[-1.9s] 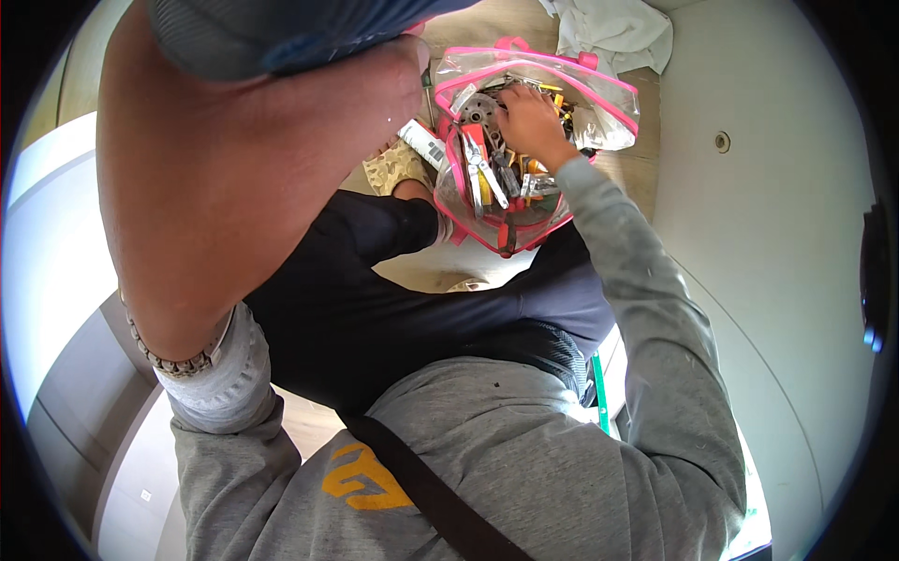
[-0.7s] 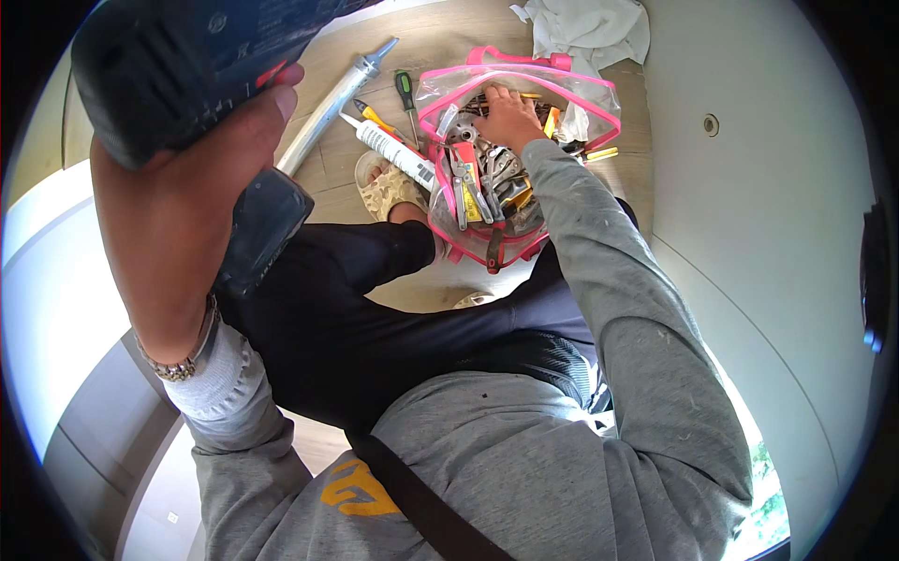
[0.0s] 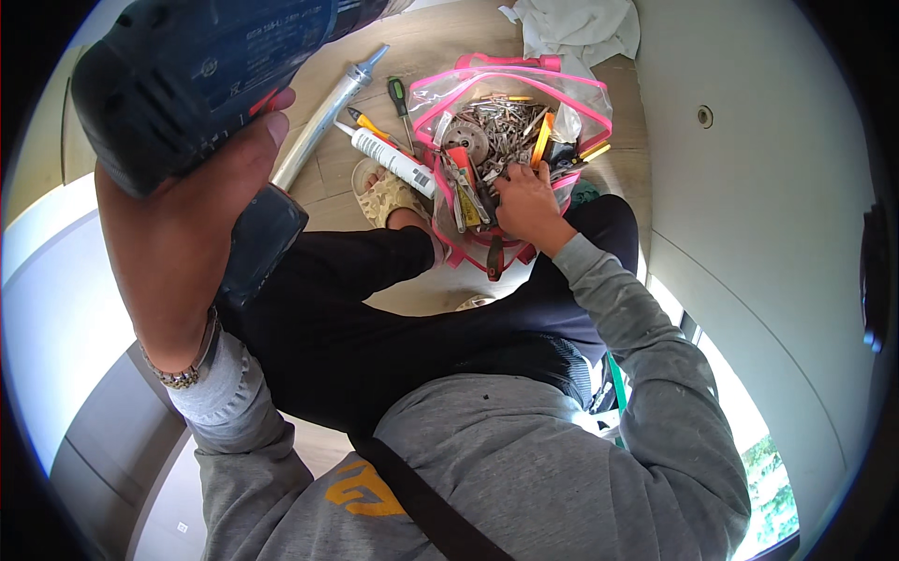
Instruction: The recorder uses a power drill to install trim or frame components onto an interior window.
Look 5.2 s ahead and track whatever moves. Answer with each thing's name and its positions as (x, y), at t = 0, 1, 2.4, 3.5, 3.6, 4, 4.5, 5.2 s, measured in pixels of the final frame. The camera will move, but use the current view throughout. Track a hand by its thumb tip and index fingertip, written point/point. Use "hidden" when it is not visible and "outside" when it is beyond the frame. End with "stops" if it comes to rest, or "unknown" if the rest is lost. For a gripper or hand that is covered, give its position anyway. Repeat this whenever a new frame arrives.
blue cordless drill: (232, 84) (243, 71) (229, 88) (224, 98) stops
round metal grinding disc: (465, 142) (465, 138) (507, 106) (507, 106) (507, 106) (506, 99) (515, 106) (523, 104)
red and yellow box: (464, 185) (464, 185) (468, 197) (470, 208) (513, 185) (486, 179) stops
left hand: (269, 122)/(262, 80) (285, 105)/(272, 64) (273, 125)/(248, 36) (277, 135)/(253, 15) (276, 133)/(259, 10) (277, 132)/(251, 10) (288, 126)/(253, 19) (296, 140)/(287, 98)
right hand: (503, 200)/(502, 188) (477, 156)/(491, 138) (438, 166)/(458, 118) (470, 182)/(474, 176) (478, 183)/(482, 179) (472, 155)/(460, 105) (471, 148)/(466, 107) (472, 148)/(471, 99)

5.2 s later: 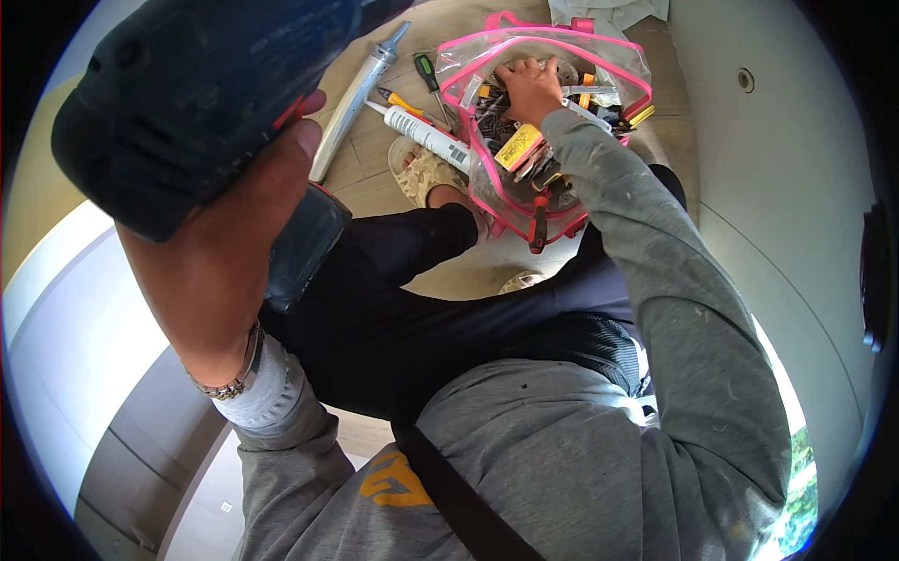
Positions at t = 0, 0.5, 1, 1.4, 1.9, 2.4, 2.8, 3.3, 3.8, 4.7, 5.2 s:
blue cordless drill: (218, 101) (221, 103) (254, 104) (254, 94) (224, 107) (225, 105) (215, 106) (208, 113) (216, 110) (235, 107) (255, 95)
red and yellow box: (521, 146) (521, 146) (548, 198) (537, 176) (531, 170) (531, 170) (531, 170) (531, 170) (531, 170) (563, 167) (522, 165)
silver locking pliers: hidden hidden (512, 156) hidden hidden hidden hidden hidden hidden (540, 159) (540, 159)
left hand: (303, 134)/(288, 93) (315, 132)/(290, 84) (315, 137)/(292, 94) (308, 129)/(285, 57) (285, 127)/(230, 11) (290, 127)/(222, 18) (289, 132)/(245, 21) (287, 140)/(247, 23) (295, 117)/(232, 12) (317, 133)/(292, 94) (288, 127)/(228, 28)
right hand: (510, 120)/(504, 70) (522, 95)/(511, 74) (536, 171)/(533, 162) (512, 159)/(509, 152) (506, 119)/(506, 120) (512, 122)/(507, 120) (518, 120)/(511, 118) (513, 123)/(511, 118) (533, 88)/(524, 92) (543, 214)/(539, 193) (532, 162)/(515, 154)

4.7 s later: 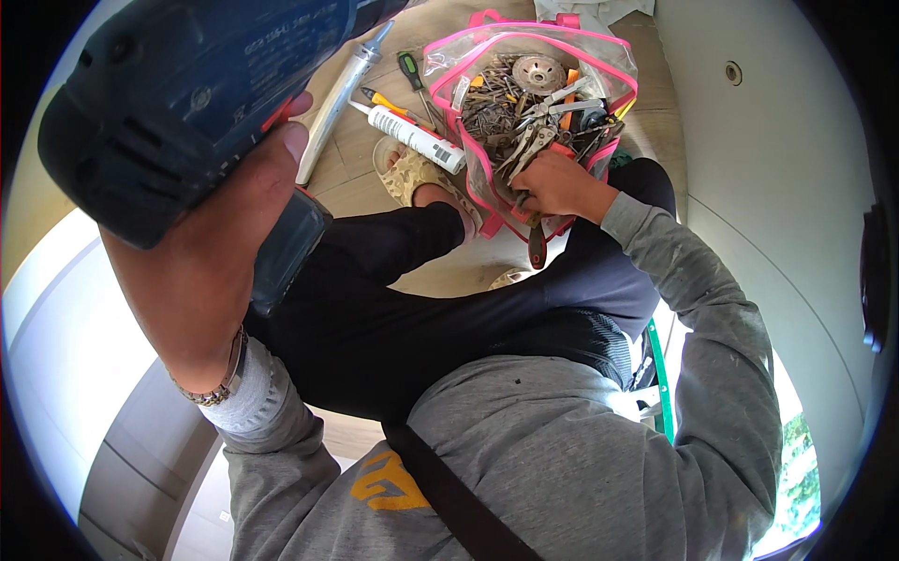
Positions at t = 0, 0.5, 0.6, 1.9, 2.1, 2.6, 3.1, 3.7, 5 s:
blue cordless drill: (211, 105) (232, 92) (230, 84) (230, 103) (228, 95) (197, 106) (182, 128) (166, 118) (170, 145)
red and yellow box: (551, 161) (508, 161) (506, 121) (519, 68) stops
silver locking pliers: (525, 149) (525, 149) (525, 149) (529, 91) (529, 82) (525, 94) (525, 94) (514, 89) (493, 125)
left hand: (294, 129)/(269, 90) (265, 124)/(205, 25) (272, 124)/(217, 26) (299, 118)/outside (301, 124)/outside (296, 135)/(272, 72) (280, 139)/(269, 114) (267, 125)/(264, 105) (264, 147)/(257, 122)
right hand: (531, 210)/(526, 190) (518, 158)/(501, 150) (521, 119)/(503, 108) (521, 81)/(532, 61) (504, 137)/(505, 125) (548, 170)/(546, 164) (530, 145)/(527, 142) (547, 118)/(549, 116) (513, 144)/(522, 143)

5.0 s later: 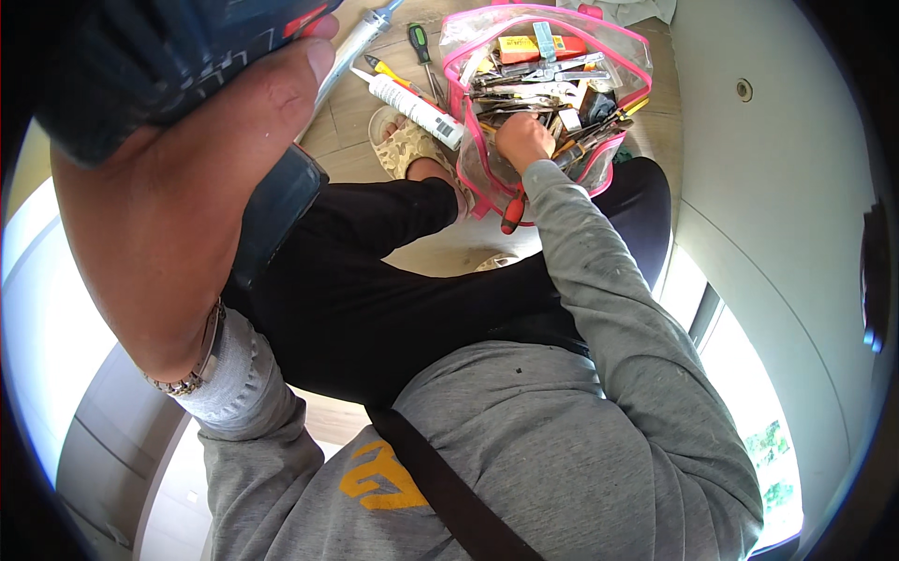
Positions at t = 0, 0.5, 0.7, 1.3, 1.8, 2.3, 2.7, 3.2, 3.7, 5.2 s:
blue cordless drill: (176, 53) (165, 50) (180, 42) (179, 47) (205, 43) (196, 49) (187, 58) (179, 60) (167, 75) (201, 40)
red-handled screwdriver: (514, 210) (514, 210) (514, 210) (514, 210) (514, 210) (513, 216) (517, 203) (517, 203) (517, 203) (574, 46)
left hand: (287, 67)/(280, 44) (278, 59)/(272, 34) (292, 60)/(279, 32) (313, 62)/(296, 24) (318, 67)/(303, 31) (307, 73)/(296, 39) (308, 70)/(308, 41) (294, 121)/(309, 93) (286, 128)/(301, 85) (321, 60)/(311, 41)
right hand: (512, 129)/(520, 129) (506, 137)/(508, 137) (495, 150)/(494, 142) (511, 150)/(514, 128) (537, 129)/(541, 125) (522, 188)/(523, 186) (543, 171)/(539, 156) (525, 99)/(527, 83) (526, 70)/(537, 51) (556, 72)/(588, 56)

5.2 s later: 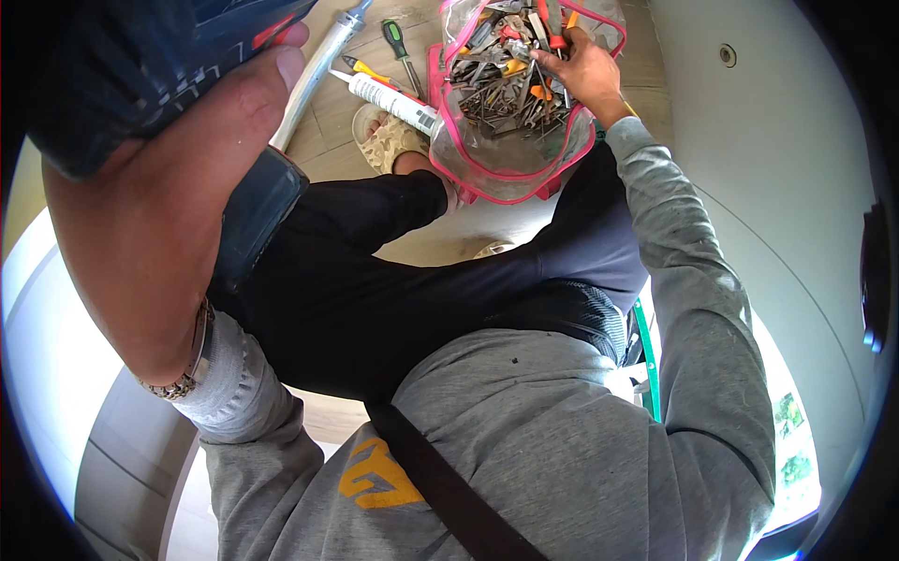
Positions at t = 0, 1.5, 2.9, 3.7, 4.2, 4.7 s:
blue cordless drill: (162, 63) (162, 77) (209, 36) (219, 41) (226, 34) (218, 31)
red-handled screwdriver: (551, 25) (576, 43) stops
left hand: (272, 65)/(265, 48) (265, 83)/(246, 61) (301, 77)/outside (294, 77)/(273, 3) (294, 72)/outside (292, 71)/outside
right hand: (536, 54)/(568, 35) (506, 141)/(486, 118) (486, 121)/(470, 108) (494, 157)/(480, 133) (466, 128)/(453, 125) (504, 159)/(503, 154)

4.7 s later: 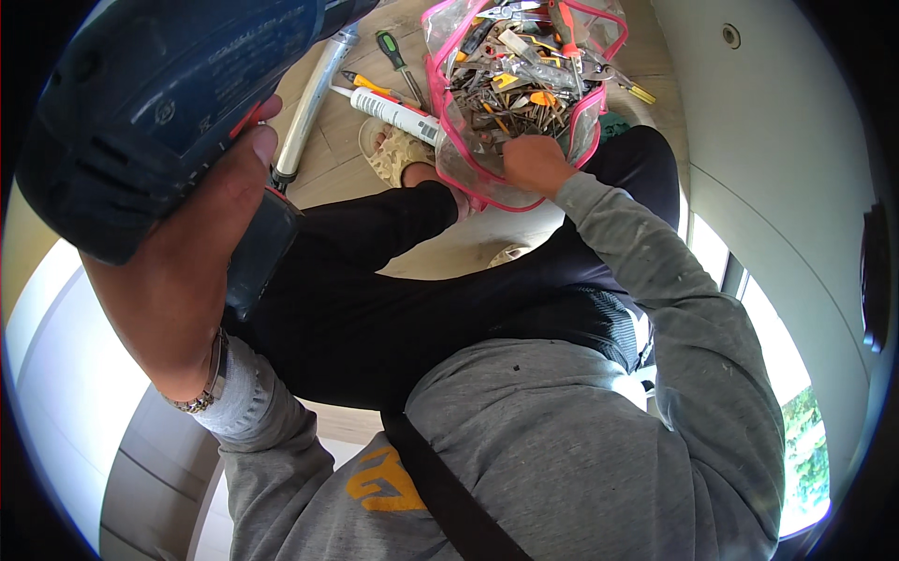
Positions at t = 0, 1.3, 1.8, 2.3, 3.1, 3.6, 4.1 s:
blue cordless drill: (176, 112) (205, 91) (211, 85) (203, 83) (225, 46) (583, 172) (616, 203)
clear tool bag with pink trim: (520, 93) (511, 91) (507, 90) (508, 86) (502, 83) (550, 74) (506, 88)
left hand: (254, 134)/(223, 56) (252, 132)/(223, 60) (256, 132)/(229, 64) (256, 122)/(215, 32) (269, 86)/(253, 20) (555, 183)/(564, 129) (434, 80)/(432, 70)
right hand: (513, 162)/(511, 157) (462, 102)/(455, 78) (488, 143)/(486, 131) (425, 92)/(431, 90) (467, 134)/(466, 115) (615, 83)/(556, 108) (664, 152)/(630, 173)

